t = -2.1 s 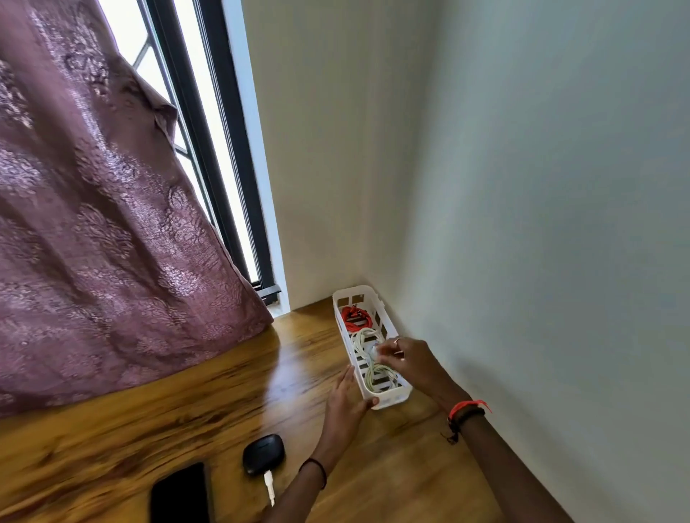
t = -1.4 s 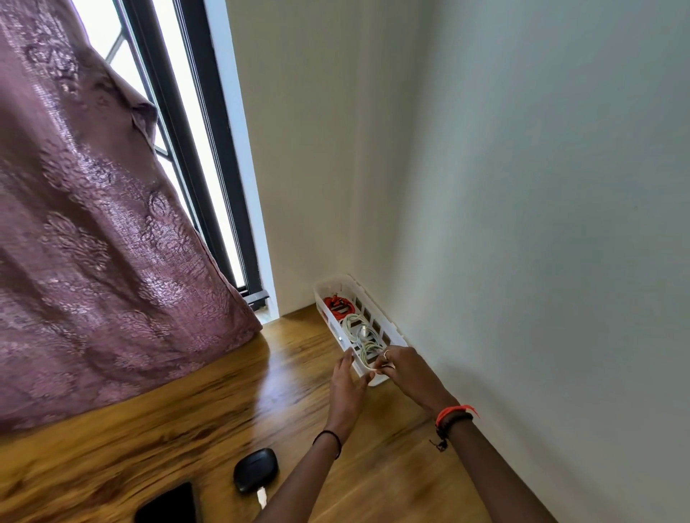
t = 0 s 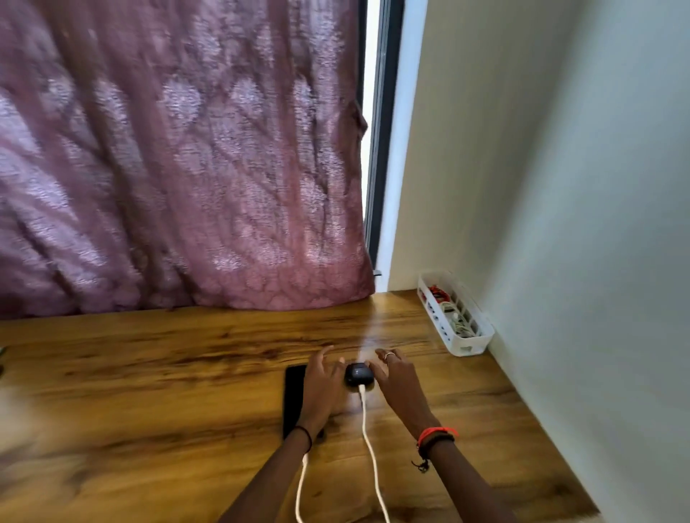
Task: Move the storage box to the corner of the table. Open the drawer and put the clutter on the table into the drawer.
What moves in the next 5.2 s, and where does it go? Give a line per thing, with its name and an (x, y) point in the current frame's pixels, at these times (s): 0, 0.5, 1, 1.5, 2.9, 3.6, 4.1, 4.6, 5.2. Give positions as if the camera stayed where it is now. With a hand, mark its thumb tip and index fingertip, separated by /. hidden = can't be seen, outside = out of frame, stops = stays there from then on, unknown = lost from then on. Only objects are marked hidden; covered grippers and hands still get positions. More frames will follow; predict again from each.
left hand: (341, 358)/(333, 346) (201, 421)/(195, 404) outside/(59, 501) outside outside outside outside outside outside
right hand: (370, 363)/(375, 352) (245, 416)/(263, 401) outside/(142, 508) outside outside outside outside outside outside

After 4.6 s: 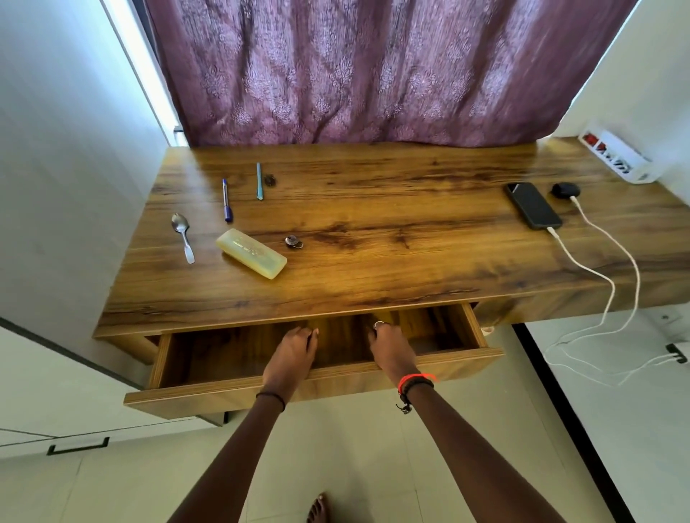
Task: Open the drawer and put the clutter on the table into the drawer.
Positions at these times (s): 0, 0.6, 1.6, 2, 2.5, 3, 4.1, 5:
wooden desk drawer: (318, 356) (324, 376) (326, 385) (342, 385) stops
pale yellow plastic case: (251, 253) (251, 253) (251, 253) (251, 253) (251, 253) (249, 254) (285, 371) (246, 365)
left hand: (315, 333)/(319, 342) (319, 378)/(322, 388) (322, 412)/(326, 423) (275, 337)/(283, 346) (229, 268)/(236, 271) (243, 258)/(250, 254) (271, 372)/(267, 354) (232, 370)/(235, 361)
right hand: (370, 331)/(371, 337) (376, 369)/(377, 376) (384, 405)/(383, 410) (350, 335)/(352, 351) (275, 240)/(278, 240) (260, 247)/(264, 259) (289, 366)/(297, 359) (255, 375)/(257, 362)

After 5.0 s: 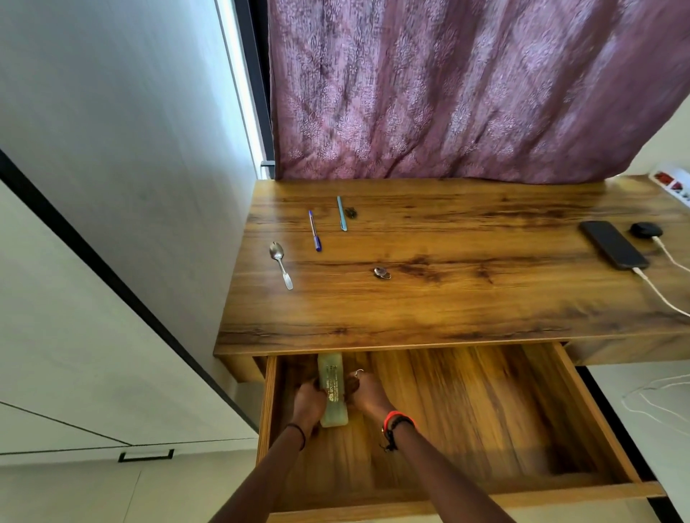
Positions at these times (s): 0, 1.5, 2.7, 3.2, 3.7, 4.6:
metal spoon: (281, 265) (283, 262) (385, 391) (372, 383) stops
left hand: (325, 393)/(325, 385) (276, 248)/(276, 251) (316, 306)/(318, 299) (318, 305)/(318, 297) (319, 306)/(320, 299) (316, 293)/(310, 287)
right hand: (347, 400)/(346, 388) (286, 273)/(294, 271) (387, 404)/(390, 404) (374, 396)/(379, 393) (376, 390)/(377, 386) (388, 272)/(392, 274)

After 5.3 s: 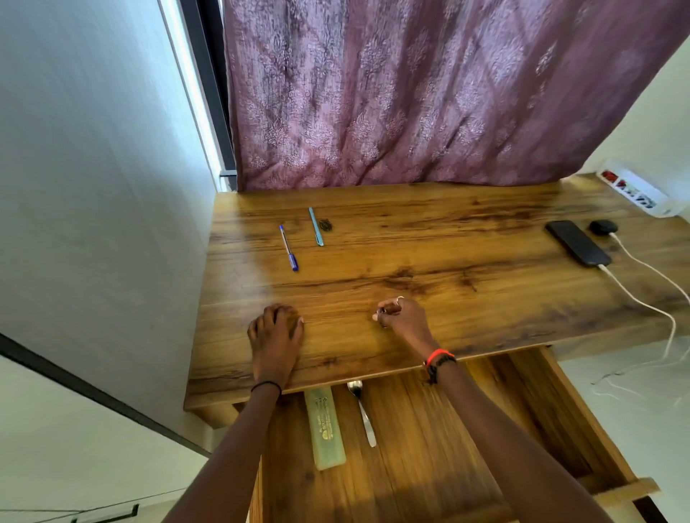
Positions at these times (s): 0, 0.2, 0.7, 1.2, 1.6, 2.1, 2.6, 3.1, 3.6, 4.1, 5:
small round metal piece with ring: (382, 314) (396, 346) (404, 402) stops
clear pen with dark blue cap: (289, 248) (289, 248) (289, 248) (289, 248) (289, 248) (290, 248) (309, 251) (420, 390) (437, 410) stops
left hand: (298, 321)/(291, 313) (299, 322)/(292, 314) (298, 323)/(293, 315) (295, 319)/(289, 312) (279, 299)/(267, 291) (279, 297)/(268, 288) (278, 296)/(265, 286) (276, 299)/(265, 290) (275, 301)/(266, 293) (277, 301)/(268, 293) (283, 284)/(270, 274)
right hand: (375, 317)/(380, 309) (388, 350)/(396, 341) (398, 409)/(402, 398) (413, 403)/(415, 399) (354, 291)/(356, 296) (283, 251)/(298, 250) (309, 261)/(315, 258) (426, 403)/(430, 401) (441, 422)/(445, 412) (450, 412)/(454, 392) (341, 237)/(335, 244)

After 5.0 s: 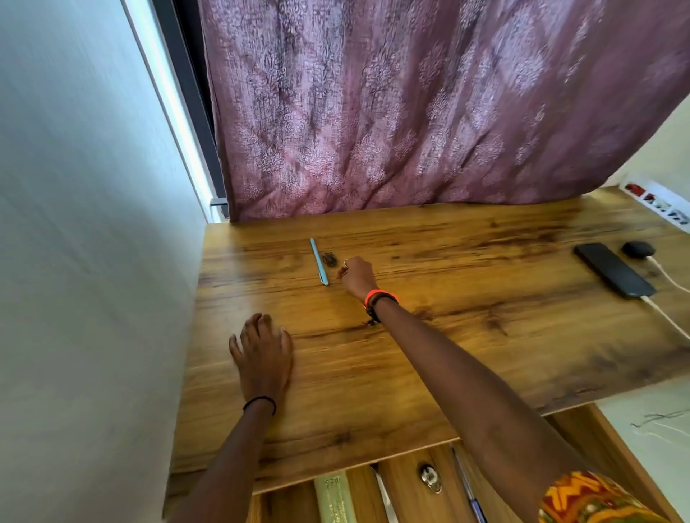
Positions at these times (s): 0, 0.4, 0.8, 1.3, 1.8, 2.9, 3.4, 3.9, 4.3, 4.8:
light blue pen: (319, 262) (317, 259) (321, 270) (382, 317) (489, 462) (490, 474) (487, 464) stops
small dark hair clip: (330, 259) (330, 259) (330, 259) (330, 259) (330, 259) (330, 259) (330, 259) (327, 259) (342, 271) (456, 345)
left hand: (281, 334)/(266, 322) (280, 335)/(266, 321) (280, 334)/(265, 321) (286, 347)/(276, 335) (320, 372)/(307, 360) (311, 359)/(302, 349) (309, 316)/(294, 310) (308, 314)/(296, 305) (304, 310)/(293, 302) (337, 333)/(332, 323)
right hand: (346, 275)/(340, 283) (311, 271)/(324, 265) (320, 284)/(327, 284) (385, 337)/(398, 337) (515, 504)/(518, 500) (505, 498)/(515, 493) (396, 278)/(394, 284) (335, 264)/(326, 261) (340, 276)/(344, 271) (444, 349)/(448, 337)

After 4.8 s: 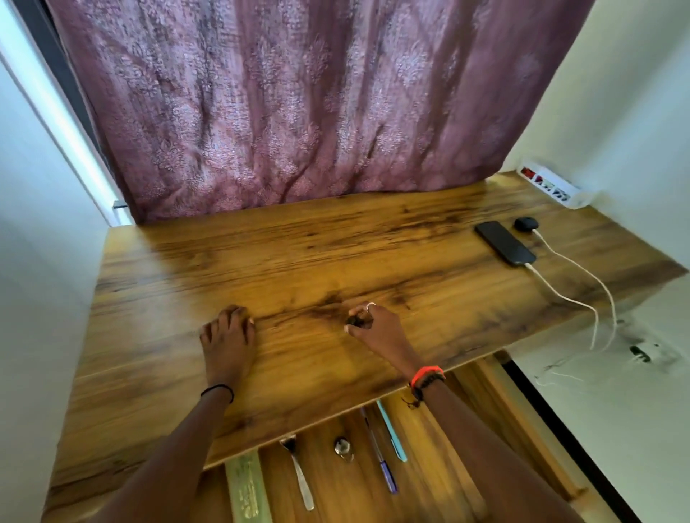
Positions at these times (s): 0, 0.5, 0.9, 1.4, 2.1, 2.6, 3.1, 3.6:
wooden desk drawer: (361, 469) (361, 469) (361, 469) (361, 469) (352, 502) (348, 479) (345, 451) (337, 433)
small dark hair clip: (355, 321) (431, 412) (429, 397) (437, 422) (437, 422) (437, 422) hidden hidden
left hand: (247, 324)/(244, 315) (295, 345)/(286, 334) (297, 347)/(287, 334) (313, 376)/(310, 354) outside outside (345, 511)/(340, 498) (303, 513)/(310, 486)
right hand: (346, 326)/(351, 316) (423, 421)/(421, 406) (425, 408)/(414, 402) (440, 440)/(433, 444) outside outside (405, 478)/(413, 467) (403, 456)/(399, 459)

